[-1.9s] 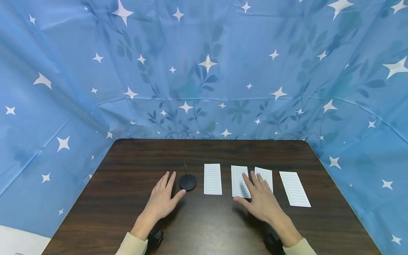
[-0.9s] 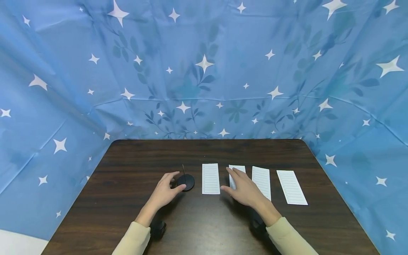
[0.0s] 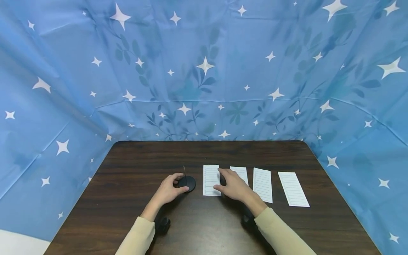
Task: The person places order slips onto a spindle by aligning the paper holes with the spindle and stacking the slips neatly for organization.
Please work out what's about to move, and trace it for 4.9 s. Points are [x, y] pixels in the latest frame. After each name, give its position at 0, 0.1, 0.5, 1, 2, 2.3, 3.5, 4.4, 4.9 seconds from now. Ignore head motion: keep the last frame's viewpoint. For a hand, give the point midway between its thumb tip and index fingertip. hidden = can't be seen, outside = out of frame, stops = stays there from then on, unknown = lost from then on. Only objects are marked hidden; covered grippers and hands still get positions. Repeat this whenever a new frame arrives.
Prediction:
right hand: [219, 178] [219, 178] [216, 179] [216, 183] [216, 186] [216, 184] [218, 183] [218, 176] [216, 176]

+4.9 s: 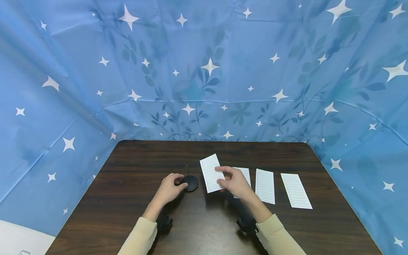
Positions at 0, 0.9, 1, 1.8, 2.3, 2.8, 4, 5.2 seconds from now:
white lined order slip: [212, 173] [205, 171] [204, 172] [198, 170] [200, 172] [201, 174] [201, 185] [202, 190]
left hand: [188, 181] [185, 164] [186, 162] [187, 160] [188, 163] [188, 164] [189, 175] [190, 181]
right hand: [219, 176] [213, 174] [212, 174] [208, 172] [210, 175] [211, 177] [211, 187] [215, 193]

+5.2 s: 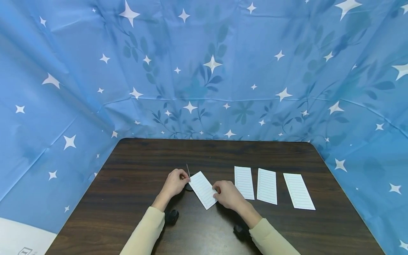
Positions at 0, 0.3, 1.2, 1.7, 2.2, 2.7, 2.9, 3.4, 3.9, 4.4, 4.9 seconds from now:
white lined order slip: [244, 182] [244, 182] [244, 182] [242, 182] [240, 182] [237, 183] [236, 183] [234, 184] [232, 183] [231, 180] [227, 177]
right hand: [216, 193] [220, 194] [243, 187] [248, 186] [248, 188] [245, 188] [245, 187] [242, 185] [242, 183] [238, 180] [235, 177]

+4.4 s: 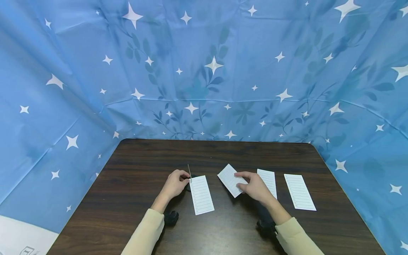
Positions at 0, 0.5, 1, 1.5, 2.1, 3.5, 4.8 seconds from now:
white lined order slip: [232, 180] [228, 177] [224, 174] [220, 171] [216, 167] [203, 166] [204, 173]
left hand: [192, 179] [191, 177] [191, 172] [190, 167] [193, 161] [189, 161] [190, 167]
right hand: [239, 181] [236, 178] [232, 175] [229, 172] [225, 169] [215, 170] [215, 176]

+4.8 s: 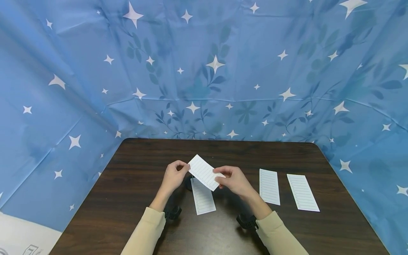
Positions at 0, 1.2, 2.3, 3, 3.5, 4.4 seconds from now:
white lined order slip: [205, 173] [207, 183] [207, 185] stops
left hand: [192, 167] [193, 177] stops
right hand: [217, 176] [217, 185] [219, 189] [228, 190] [239, 191] [263, 185]

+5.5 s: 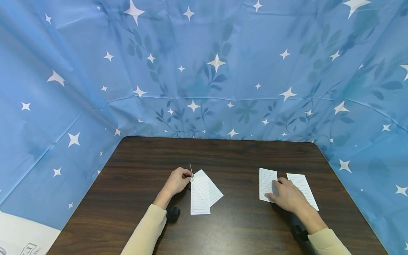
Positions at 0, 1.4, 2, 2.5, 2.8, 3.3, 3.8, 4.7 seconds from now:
white lined order slip: [200, 197] [199, 197] [200, 197] [200, 197] [200, 197] [194, 198] [191, 199] [191, 199]
white lined order slip: [268, 184] [260, 185] [259, 185] [259, 183] [258, 183] [257, 180] [254, 178] [246, 174]
right hand: [274, 190] [268, 190] [266, 186] [265, 186] [264, 186] [264, 185] [261, 181] [252, 178]

